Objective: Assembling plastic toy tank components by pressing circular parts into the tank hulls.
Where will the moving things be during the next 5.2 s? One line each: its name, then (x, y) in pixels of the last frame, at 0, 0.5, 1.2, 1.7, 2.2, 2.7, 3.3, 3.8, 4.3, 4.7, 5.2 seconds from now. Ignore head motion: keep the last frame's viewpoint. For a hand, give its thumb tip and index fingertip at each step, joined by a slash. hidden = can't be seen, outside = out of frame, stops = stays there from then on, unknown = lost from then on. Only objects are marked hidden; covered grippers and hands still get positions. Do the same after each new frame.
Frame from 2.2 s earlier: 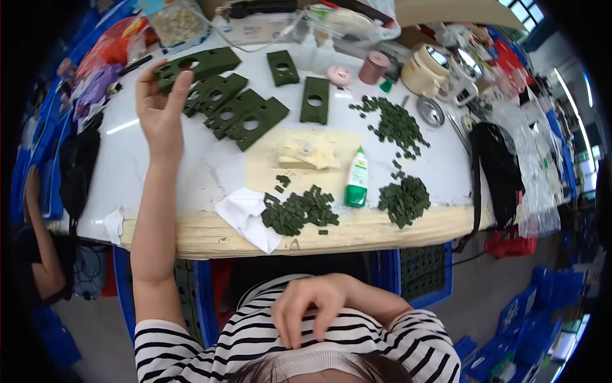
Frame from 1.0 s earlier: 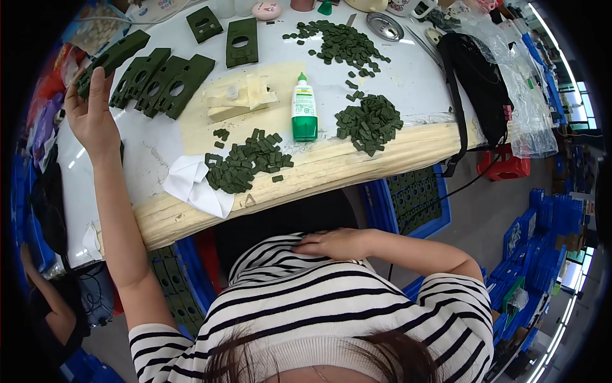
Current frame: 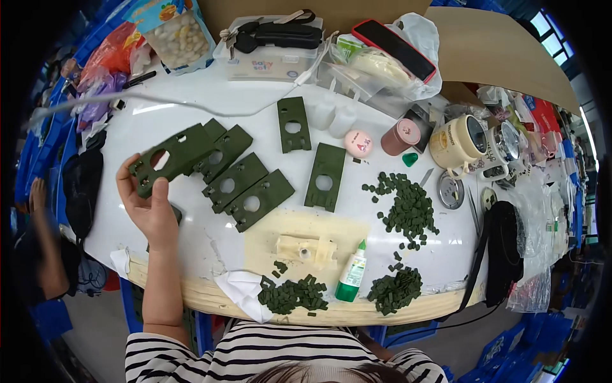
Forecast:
green plastic tank hull: (172, 158) (185, 150) (264, 218) (290, 237) (276, 227) (261, 200) (271, 207) (276, 226) (278, 229) (279, 231) (282, 236)
small round green hatch: hidden hidden hidden hidden hidden (388, 183) (401, 181) (328, 231) (322, 224) (318, 226) (306, 226)
left hand: (162, 176)/(137, 154) (187, 169)/(154, 142) (251, 250)/(241, 175) (272, 259)/(263, 206) (271, 246)/(264, 192) (259, 230)/(251, 186) (266, 233)/(259, 184) (274, 246)/(265, 206) (276, 249)/(260, 213) (278, 251)/(262, 217) (280, 255)/(267, 223)
right hand: (354, 302)/(361, 299) (356, 282)/(362, 268) (352, 314)/(368, 282) (323, 261)/(324, 218) (364, 224)/(378, 185) (396, 188)/(396, 179) (406, 185)/(408, 180) (340, 236)/(332, 221) (326, 230)/(325, 213) (319, 236)/(322, 225) (309, 237)/(315, 230)

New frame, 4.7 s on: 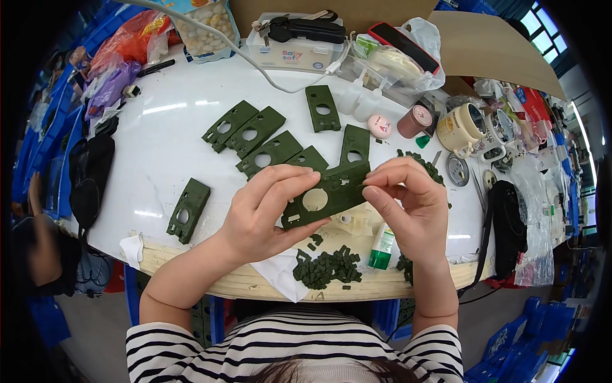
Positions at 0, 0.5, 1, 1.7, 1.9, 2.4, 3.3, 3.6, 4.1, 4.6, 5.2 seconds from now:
green plastic tank hull: (325, 194) (328, 199) (328, 201) (329, 203) (328, 203) (324, 198) (322, 191) (286, 155) (280, 148) (288, 159) (296, 186)
small round green hatch: (364, 185) (351, 187) (349, 187) (350, 187) (350, 187) (345, 180) (348, 177) hidden hidden hidden hidden
left hand: (319, 219)/(316, 176) (320, 223)/(320, 181) (320, 224)/(319, 184) (323, 223)/(321, 188) (321, 226)/(318, 186) (322, 222)/(314, 176) (314, 226)/(301, 145) (251, 161)/(273, 113) (244, 144)/(267, 108) (257, 149)/(285, 118) (264, 167)/(305, 136)
right hand: (366, 194)/(368, 184) (355, 197)/(360, 191) (354, 196)/(361, 189) (353, 195)/(364, 191) (354, 195)/(363, 190) (354, 195)/(355, 180) (374, 188)/(379, 147) (370, 200)/(376, 178) (356, 286)/(353, 283) (350, 288)/(357, 284) (363, 287)/(356, 278)

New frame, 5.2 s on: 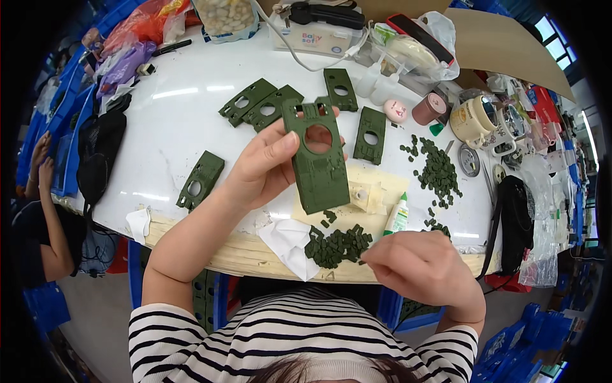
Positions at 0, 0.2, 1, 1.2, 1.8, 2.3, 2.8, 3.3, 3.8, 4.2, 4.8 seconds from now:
green plastic tank hull: (318, 156) (331, 172) (334, 196) (336, 200) (343, 201) (342, 205) (341, 206) (342, 201) (346, 219) (314, 232) (312, 158)
small rectangular green hatch: (361, 261) (365, 243) (374, 161) (377, 161) (368, 177) (352, 189) (347, 189) (344, 189) (339, 186) hidden hidden
left hand: (291, 130)/(329, 110) (312, 154)/(345, 129) (319, 189)/(345, 150) (321, 195)/(346, 152) (332, 215)/(350, 152) (338, 228)/(349, 160) (334, 225)/(353, 160) (338, 227)/(355, 156) (330, 222)/(361, 174) (320, 191)/(354, 217) (322, 190)/(336, 131)
right hand: (379, 264)/(373, 253) (406, 207)/(406, 189) (383, 163)/(376, 149) (383, 164)/(376, 151) (372, 186)/(372, 177) (358, 201)/(364, 195) (354, 200)/(362, 196) (354, 199)/(362, 195) (368, 194)/(378, 180) (353, 238)/(351, 181) (422, 199)/(430, 192)

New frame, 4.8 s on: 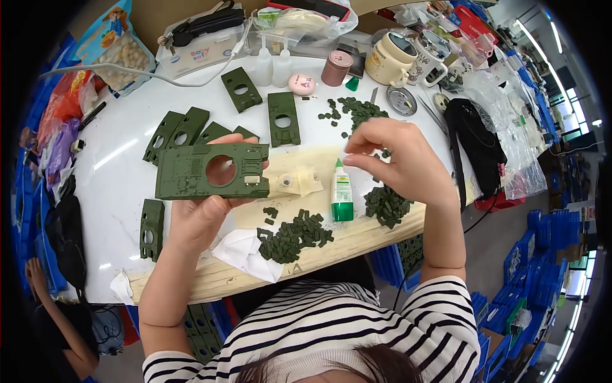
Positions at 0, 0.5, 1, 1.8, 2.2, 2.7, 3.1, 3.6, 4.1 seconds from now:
green plastic tank hull: (212, 171) (217, 162) (219, 151) (221, 152) (217, 154) (219, 154) (222, 155) (226, 158) (225, 159)
small rectangular green hatch: hidden hidden hidden (316, 136) (285, 141) (284, 151) (273, 175) (268, 180) (269, 181)
left hand: (221, 199)/(235, 133) (218, 179)/(233, 124) (222, 168)/(230, 116) (223, 171)/(233, 118) (221, 173)/(232, 119) (224, 173)/(231, 119) (234, 179)/(233, 120) (241, 184)/(238, 123) (243, 186)/(238, 125)
right hand: (350, 160)/(356, 149) (377, 180)/(382, 177) (380, 184)/(381, 181) (325, 137)/(314, 113) (293, 141)/(281, 132) (291, 151)/(279, 141) (285, 177)/(285, 170) (280, 187)/(283, 180) (278, 185)/(282, 178)

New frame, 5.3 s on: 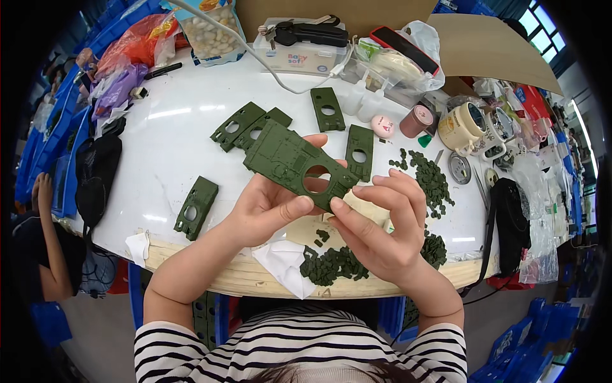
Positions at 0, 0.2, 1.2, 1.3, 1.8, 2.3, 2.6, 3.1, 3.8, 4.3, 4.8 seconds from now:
green plastic tank hull: (300, 167) (311, 171) (316, 174) (315, 173) (314, 171) (312, 171) (312, 171) (311, 171) (315, 164) (187, 125) (191, 134)
left hand: (312, 198)/(316, 134) (302, 191)/(330, 146) (297, 179)/(329, 155) (294, 176)/(328, 153) (291, 173)/(332, 154) (291, 172)/(330, 152) (292, 173)/(330, 151) (291, 172)/(329, 151) (300, 168)/(326, 150) (184, 123)/(188, 120) (180, 136)/(179, 135)
right hand: (340, 221)/(339, 204) (343, 235)/(359, 203) (354, 215)/(348, 209) (351, 216)/(346, 209) (354, 222)/(345, 217) (356, 229)/(343, 222) (351, 230)/(343, 225) (347, 240)/(349, 230) (359, 243)/(371, 244) (369, 240)/(383, 247) (368, 228)/(379, 234)

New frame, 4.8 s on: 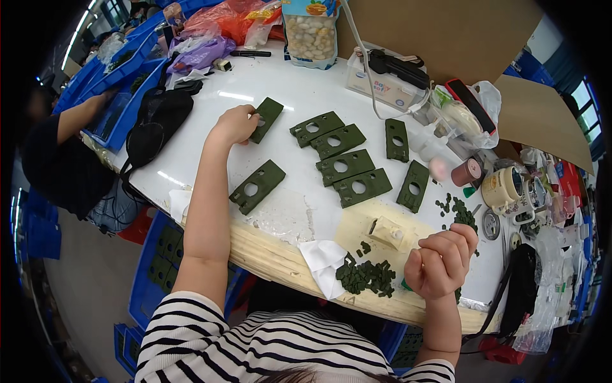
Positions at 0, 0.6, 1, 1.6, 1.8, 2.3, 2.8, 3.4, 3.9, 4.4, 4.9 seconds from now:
green plastic tank hull: (257, 187) (257, 187) (272, 169) (385, 187) (387, 184) (386, 186) (389, 193) (393, 200) (393, 208) stops
small round green hatch: hidden hidden hidden hidden (441, 208) (443, 201) (438, 205) (439, 205) (426, 207) (420, 208) (418, 208)
left hand: (256, 118)/(253, 117) (255, 188)/(235, 149) (262, 196)/(258, 158) (368, 208)/(376, 162) (371, 205)/(374, 156) (372, 209)/(377, 165) (373, 215)/(381, 170) (373, 224)/(386, 179) (372, 226)/(389, 193) (371, 228)/(391, 195) (376, 229)/(392, 197)
right hand: (412, 247)/(419, 255) (435, 235)/(442, 249) (469, 196)/(471, 191) (439, 215)/(442, 213) (443, 212)/(447, 211) (442, 208)/(443, 193) (437, 213)/(438, 200) (441, 213)/(440, 200) (428, 213)/(428, 203) (421, 217)/(426, 214) (420, 218)/(425, 216)

